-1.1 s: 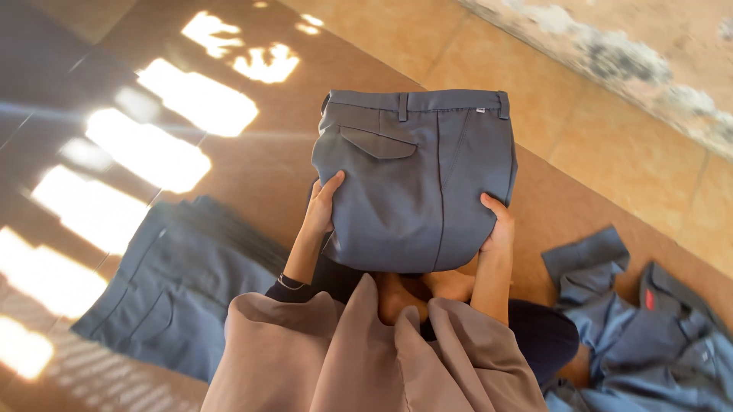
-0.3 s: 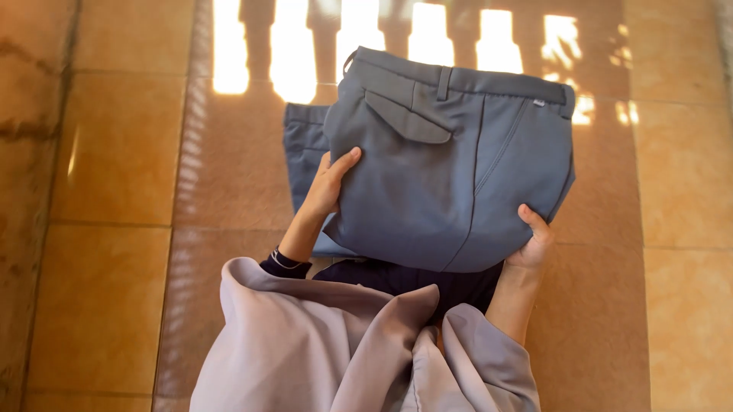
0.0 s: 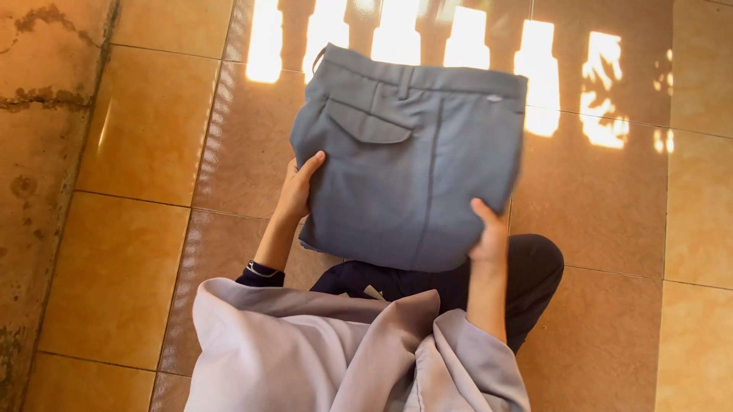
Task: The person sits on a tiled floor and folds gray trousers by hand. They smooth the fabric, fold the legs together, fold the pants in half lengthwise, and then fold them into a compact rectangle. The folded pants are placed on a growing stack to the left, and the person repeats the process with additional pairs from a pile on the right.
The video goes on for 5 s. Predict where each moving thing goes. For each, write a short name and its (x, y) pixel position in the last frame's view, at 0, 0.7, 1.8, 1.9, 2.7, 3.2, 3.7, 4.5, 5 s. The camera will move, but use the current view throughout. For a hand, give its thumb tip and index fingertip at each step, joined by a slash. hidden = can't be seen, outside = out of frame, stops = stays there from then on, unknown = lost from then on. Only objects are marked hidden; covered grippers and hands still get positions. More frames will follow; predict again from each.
folded gray trousers with flap pocket: (410, 162) (383, 176) (394, 167) stops
left hand: (329, 150)/(320, 156) (327, 183)/(312, 172) (375, 183)/(360, 157) (383, 179)/(367, 152) (585, 280)/(607, 246) outside/(672, 402) outside outside outside
right hand: (470, 193)/(478, 186) (428, 203)/(448, 195) (406, 193)/(427, 167) (412, 193)/(432, 167) (604, 316)/(650, 319) outside outside outside outside

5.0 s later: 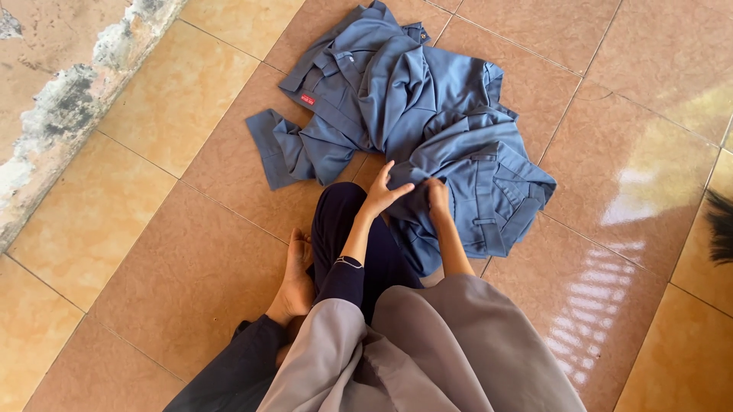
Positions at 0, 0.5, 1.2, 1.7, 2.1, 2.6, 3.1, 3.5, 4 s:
crumpled gray trousers: (464, 189) (425, 172) (368, 158) (347, 146) (236, 171) (94, 307) (128, 300) stops
left hand: (413, 186)/(393, 160) (294, 228)/(299, 238) (337, 167)/(334, 161) (307, 170)/(295, 172) (211, 217)/(197, 234) (99, 345)/(90, 391) (178, 317)/(156, 336) (201, 311)/(162, 328) (154, 361)/(149, 361)
right hand: (424, 180)/(425, 178) (369, 203)/(366, 203) (400, 202)/(420, 166) (369, 184)/(386, 143) (273, 200)/(270, 158) (176, 251)/(154, 226) (214, 294)/(197, 273) (210, 290)/(211, 274) (215, 286)/(221, 277)

